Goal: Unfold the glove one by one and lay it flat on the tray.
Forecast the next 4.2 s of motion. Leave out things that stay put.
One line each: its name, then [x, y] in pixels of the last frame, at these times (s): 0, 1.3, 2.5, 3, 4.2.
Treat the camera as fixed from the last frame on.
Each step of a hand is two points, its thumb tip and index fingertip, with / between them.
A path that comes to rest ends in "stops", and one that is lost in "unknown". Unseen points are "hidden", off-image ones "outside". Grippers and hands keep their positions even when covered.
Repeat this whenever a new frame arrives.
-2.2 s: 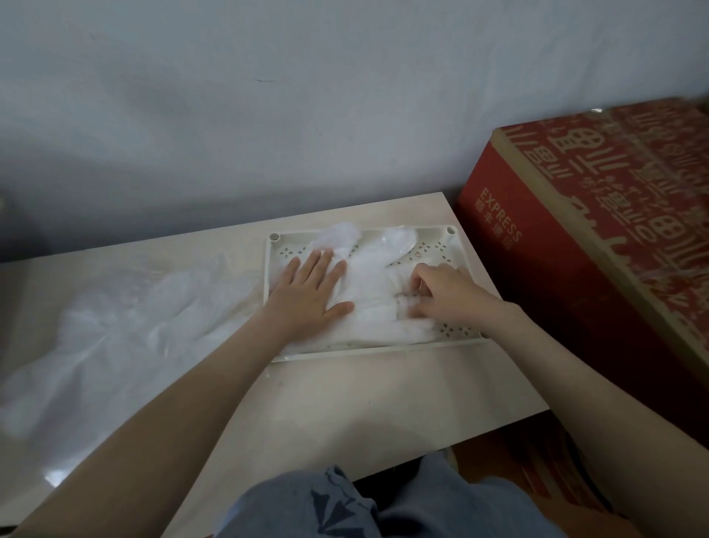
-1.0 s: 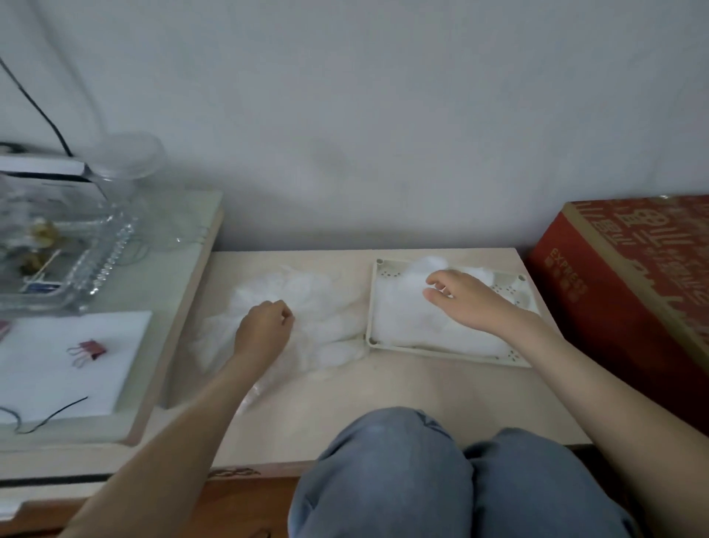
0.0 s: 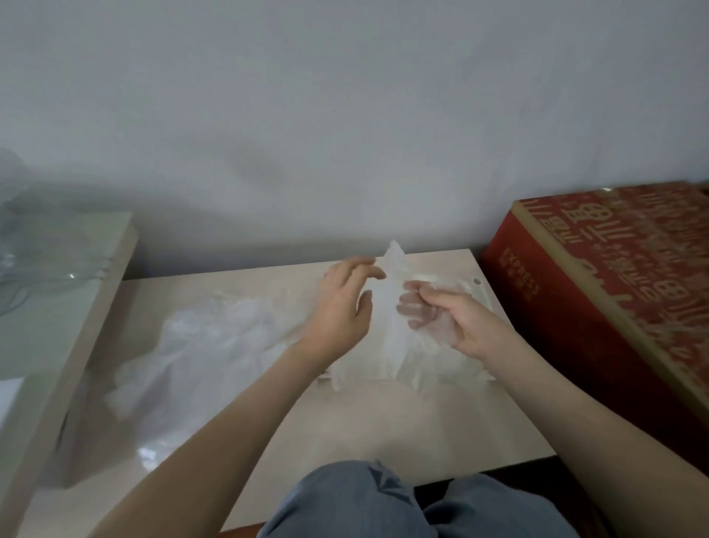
clear plastic glove: [404, 322] [399, 330] [408, 326] [404, 326] [385, 317]
left hand: [364, 292]/[379, 273] [386, 336]/[385, 298] [393, 347]/[385, 301] [390, 348]/[385, 302] [394, 344]/[385, 291]
right hand: [418, 289]/[405, 287] [413, 300]/[422, 288] [454, 297]/[438, 294] [470, 313]/[469, 310] [422, 343]/[409, 334]

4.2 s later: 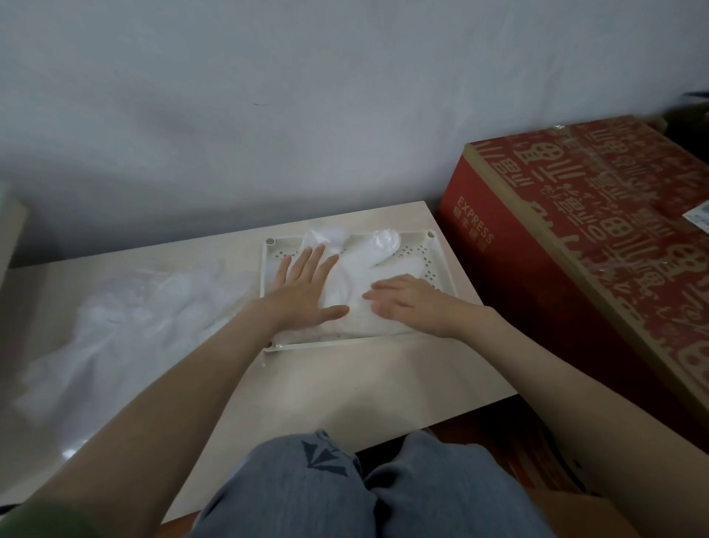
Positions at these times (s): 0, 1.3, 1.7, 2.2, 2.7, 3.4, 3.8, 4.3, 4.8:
clear plastic glove: hidden [152, 353] [181, 301] [330, 231] [358, 253] [339, 291] [331, 287] [341, 288] [342, 291]
left hand: [346, 308]/[334, 253] [149, 359]/[151, 362] [193, 273]/[196, 278] [285, 247]/[308, 211] [304, 256]/[315, 282] [289, 285]/[290, 266] [278, 288]/[276, 264] [323, 316]/[323, 271] [331, 297]/[330, 268]
right hand: [371, 304]/[360, 295] [280, 316]/[272, 303] [227, 294]/[237, 306] [327, 243]/[311, 232] [366, 259]/[358, 244] [386, 270]/[381, 281] [365, 293]/[388, 254] [347, 287]/[351, 260] [360, 279]/[356, 279]

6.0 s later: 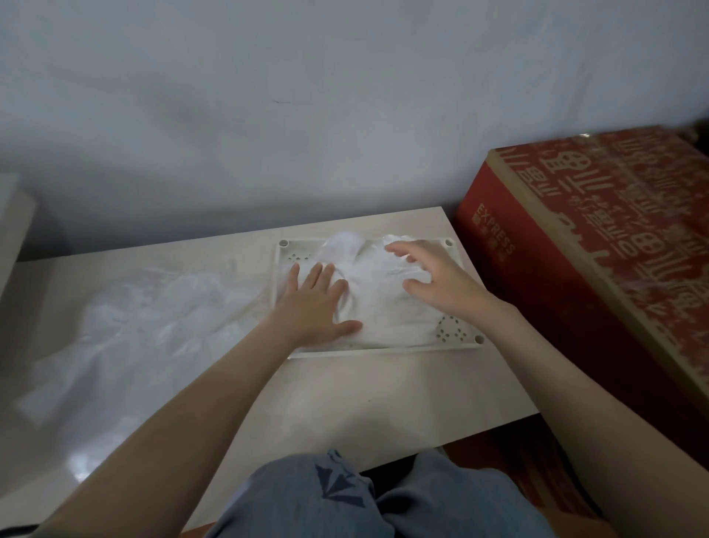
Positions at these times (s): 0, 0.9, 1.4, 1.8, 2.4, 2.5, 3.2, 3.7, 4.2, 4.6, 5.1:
clear plastic glove: [371, 294] [366, 294] [372, 294] [346, 294] [346, 294] [346, 294] hidden hidden hidden hidden hidden
clear plastic glove: hidden hidden hidden hidden [180, 343] [177, 342] [364, 321] [362, 304] [355, 291] [353, 279] [353, 292]
left hand: [360, 321]/[344, 280] [367, 323]/[347, 271] [363, 317]/[346, 271] [275, 298]/[266, 279] [178, 348]/[173, 353] [168, 337]/[166, 342] [350, 300]/[366, 294] [333, 253]/[333, 243] [339, 243]/[339, 252] [345, 240]/[346, 246] [341, 266]/[329, 249]
right hand: [407, 283]/[385, 252] [390, 330]/[374, 313] [434, 339]/[427, 342] [434, 311]/[432, 315] [349, 326]/[341, 326] [346, 327]/[337, 325] [366, 260]/[352, 260] [386, 256]/[375, 262] [372, 266]/[369, 252] [373, 272]/[368, 265] [370, 279]/[371, 280]

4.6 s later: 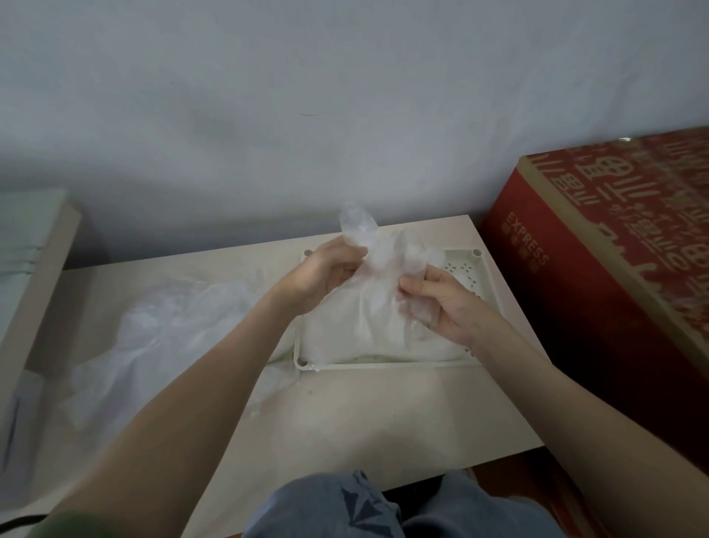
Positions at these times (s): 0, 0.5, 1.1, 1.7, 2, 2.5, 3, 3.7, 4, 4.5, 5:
clear plastic glove: [379, 291] [377, 303] [385, 303] [395, 303] [395, 304] [394, 302] [394, 303] [394, 303] [397, 304] [402, 305] [405, 304]
left hand: [372, 252]/[371, 258] [366, 277]/[354, 259] [379, 318]/[365, 278] [375, 316]/[369, 273] [378, 315]/[368, 273] [376, 316]/[369, 274] [380, 315]/[379, 266] [378, 319]/[379, 264] [376, 306]/[391, 272] [391, 322]/[397, 281] [394, 325]/[393, 283]
right hand: [399, 284]/[394, 276] [395, 290]/[396, 291] [405, 288]/[406, 297] [446, 268]/[437, 273] [422, 248]/[419, 257] [444, 246]/[443, 233] [413, 242]/[411, 290] [436, 245]/[443, 233] [424, 250]/[430, 262] [401, 282]/[419, 256] [452, 267]/[465, 256]

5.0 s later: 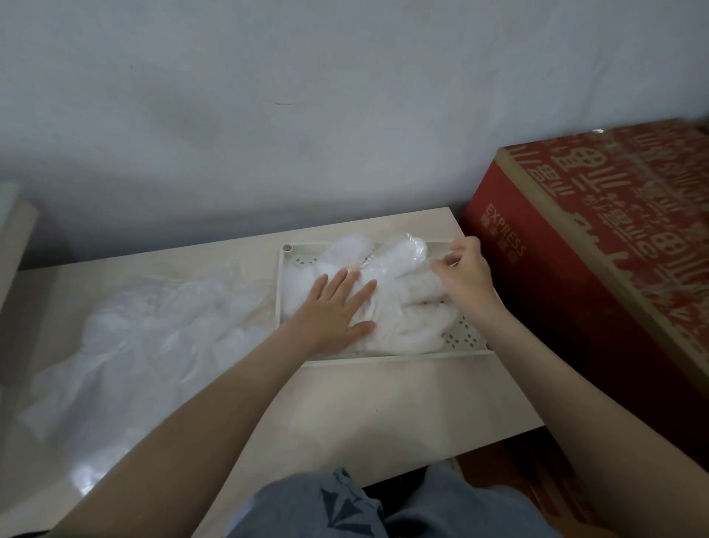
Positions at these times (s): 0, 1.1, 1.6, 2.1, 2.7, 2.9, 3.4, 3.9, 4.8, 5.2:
clear plastic glove: [385, 297] [384, 301] [372, 303] [363, 302] [380, 302] [328, 326] stops
left hand: [375, 320]/[374, 277] [371, 317]/[370, 272] [364, 315]/[370, 278] [355, 314]/[365, 277] [372, 313]/[370, 275] [370, 316]/[370, 274] [365, 315]/[360, 271] [274, 301]/[271, 278] [181, 380]/[164, 362] [157, 344]/[153, 347]
right hand: [433, 259]/[445, 248] [418, 283]/[429, 284] [373, 307]/[375, 311] [366, 306]/[359, 305] [437, 304]/[416, 282] [399, 265]/[393, 247] [374, 306]/[394, 269] [359, 296]/[360, 273] [286, 350]/[280, 321] [277, 352]/[277, 328]

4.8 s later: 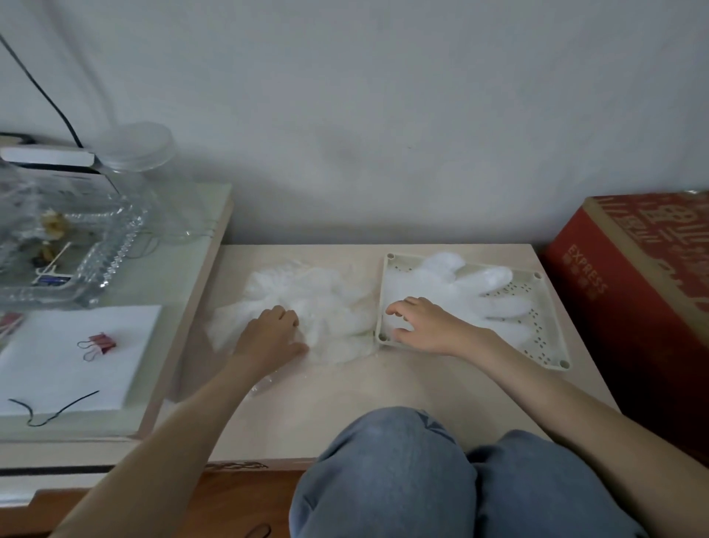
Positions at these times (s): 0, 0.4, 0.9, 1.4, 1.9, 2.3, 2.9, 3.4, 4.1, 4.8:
clear plastic glove: [299, 322] [297, 323] [420, 308] [437, 319] [437, 325] [438, 324] [439, 313] [442, 308] [457, 314] [464, 311]
left hand: [304, 339]/[293, 325] [296, 308]/[291, 310] [426, 307]/[424, 306] [416, 285]/[401, 262] [401, 280]/[423, 272] [411, 285]/[441, 261] [424, 277]/[441, 261] [427, 271]/[437, 260] [453, 294]/[452, 288] [457, 303]/[445, 276]
right hand: [392, 328]/[386, 308] [386, 327]/[383, 312] [421, 266]/[405, 274] [450, 306]/[446, 297] [451, 313]/[441, 300] [454, 310]/[440, 300] [458, 289]/[458, 290] [458, 283]/[467, 290] [474, 282]/[481, 293] [478, 312]/[479, 279]

